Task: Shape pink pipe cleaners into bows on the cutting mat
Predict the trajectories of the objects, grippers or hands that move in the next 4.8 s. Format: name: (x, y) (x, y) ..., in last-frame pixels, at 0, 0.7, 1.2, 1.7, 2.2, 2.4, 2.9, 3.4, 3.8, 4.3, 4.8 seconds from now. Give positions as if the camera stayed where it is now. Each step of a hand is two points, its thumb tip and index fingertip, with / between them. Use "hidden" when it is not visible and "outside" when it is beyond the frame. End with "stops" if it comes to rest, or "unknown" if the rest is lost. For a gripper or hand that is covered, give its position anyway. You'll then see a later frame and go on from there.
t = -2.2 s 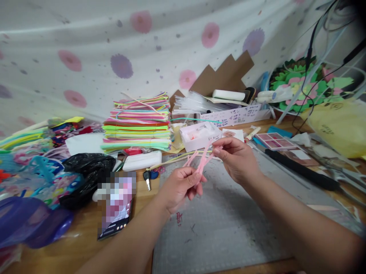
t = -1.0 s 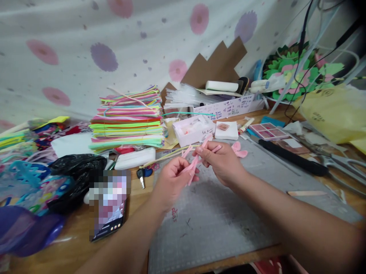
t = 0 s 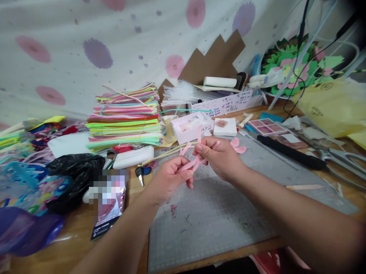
bunch of pink pipe cleaners: (197, 160) (193, 165) (189, 160) (193, 162) (194, 153) (194, 155) (194, 155) (186, 159) (188, 159) (188, 159) (192, 162)
left hand: (195, 173)/(192, 172) (192, 165)/(193, 172) (188, 162)/(188, 171) (191, 164)/(195, 171) (188, 161)/(193, 168) (188, 161)/(193, 169) (190, 164)/(193, 170) (189, 161)/(191, 168) (189, 161)/(187, 170) (189, 163)/(187, 169) (194, 165)/(198, 164)
right hand: (194, 147)/(196, 156) (190, 161)/(184, 152) (192, 159)/(197, 160) (191, 159)/(198, 159) (197, 144)/(203, 146) (197, 144)/(203, 147) (199, 144)/(208, 145) (188, 158)/(191, 160) (188, 158)/(192, 162) (189, 158)/(190, 160) (192, 151)/(195, 156)

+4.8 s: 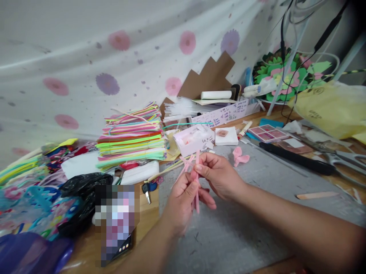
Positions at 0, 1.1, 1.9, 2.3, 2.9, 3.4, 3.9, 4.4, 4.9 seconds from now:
left hand: (198, 179)/(202, 178) (204, 184)/(207, 189) (198, 178)/(195, 185) (196, 178)/(198, 181) (198, 178)/(201, 182) (198, 179)/(197, 187) (197, 180)/(196, 184) (197, 182)/(196, 187) (196, 178)/(194, 184)
right hand: (195, 166)/(198, 171) (200, 158)/(201, 148) (189, 177)/(190, 177) (191, 170)/(197, 174) (191, 168)/(197, 174) (194, 170)/(198, 172) (196, 167)/(200, 172) (192, 173)/(198, 179) (193, 176)/(195, 178)

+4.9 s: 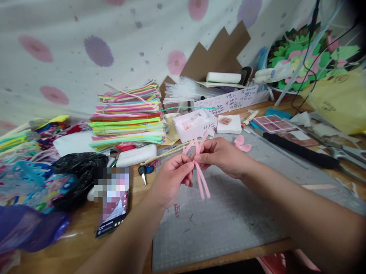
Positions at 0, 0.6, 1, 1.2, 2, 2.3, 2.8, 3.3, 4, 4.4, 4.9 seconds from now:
left hand: (195, 163)/(193, 168) (200, 167)/(195, 170) (199, 169)/(197, 171) (199, 166)/(196, 171) (197, 167)/(194, 172) (198, 168)/(193, 174) (197, 164)/(195, 169) (198, 172)/(195, 173) (195, 172)/(194, 174) (197, 165)/(196, 169) (195, 161)/(196, 169)
right hand: (193, 159)/(195, 162) (194, 162)/(193, 163) (194, 164)/(194, 164) (195, 162)/(195, 161) (196, 160)/(196, 159) (197, 157)/(198, 155) (195, 161)/(198, 159) (196, 163)/(197, 162) (200, 157)/(200, 156) (198, 156)/(199, 154) (195, 158)/(196, 155)

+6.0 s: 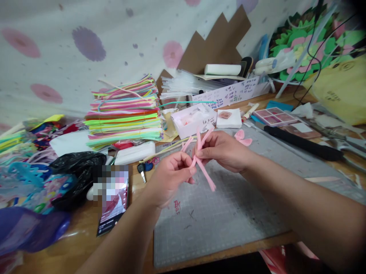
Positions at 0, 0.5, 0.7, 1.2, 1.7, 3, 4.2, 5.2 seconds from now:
bunch of pink pipe cleaners: (196, 158) (197, 162) (197, 164) (198, 169) (197, 166) (191, 159) (194, 161) (193, 151)
left hand: (197, 168)/(193, 169) (199, 168)/(193, 166) (196, 168)/(195, 169) (200, 175)/(199, 178) (197, 169)/(196, 174) (192, 161)/(194, 165) (201, 165)/(198, 169) (199, 160)/(198, 167)
right hand: (194, 155)/(196, 155) (198, 159)/(199, 158) (200, 163)/(200, 160) (198, 170)/(200, 172) (198, 165)/(198, 166) (192, 155)/(194, 157) (193, 155)/(197, 152) (192, 147)/(194, 152)

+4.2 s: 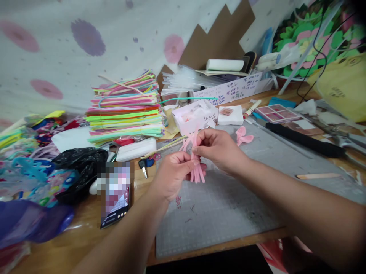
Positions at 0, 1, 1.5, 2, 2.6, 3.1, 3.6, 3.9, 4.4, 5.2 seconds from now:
bunch of pink pipe cleaners: (195, 156) (194, 147) (200, 146) (201, 147) (200, 156) (198, 169) (207, 183) (209, 200) (217, 181) (232, 191)
left hand: (202, 160)/(199, 164) (200, 155)/(199, 163) (202, 159)/(204, 167) (202, 160)/(205, 168) (198, 166)/(198, 175) (202, 166)/(202, 176) (201, 186)/(214, 187) (220, 200)/(220, 202) (217, 184)/(214, 193) (224, 190)/(222, 200)
right hand: (195, 150)/(199, 147) (193, 142)/(196, 147) (203, 137)/(200, 130) (202, 136)/(202, 134) (207, 149)/(203, 151) (203, 162)/(210, 165) (216, 182)/(227, 179) (214, 193)/(228, 190) (225, 181)/(228, 186) (262, 200)/(251, 202)

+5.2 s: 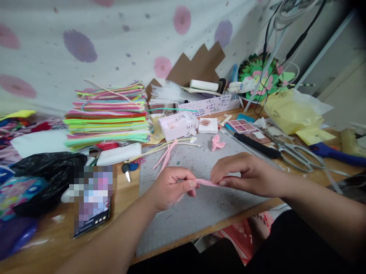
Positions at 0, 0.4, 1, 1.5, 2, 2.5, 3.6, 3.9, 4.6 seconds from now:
bunch of pink pipe cleaners: (203, 182) (204, 189) (204, 200) (202, 193) (197, 181) (203, 187) (168, 158) (166, 155) (190, 160)
left hand: (198, 183)/(197, 192) (201, 189)/(198, 200) (201, 199)/(200, 207) (201, 191)/(195, 200) (195, 185)/(193, 189) (201, 186)/(199, 197) (169, 155)/(174, 158) (166, 153)/(170, 157) (190, 166)/(186, 178)
right hand: (221, 185)/(215, 188) (215, 193)/(212, 192) (213, 199)/(202, 201) (206, 191)/(205, 199) (200, 181)/(206, 191) (205, 186)/(202, 190) (180, 170)/(178, 178) (175, 179)/(174, 185) (191, 157)/(195, 167)

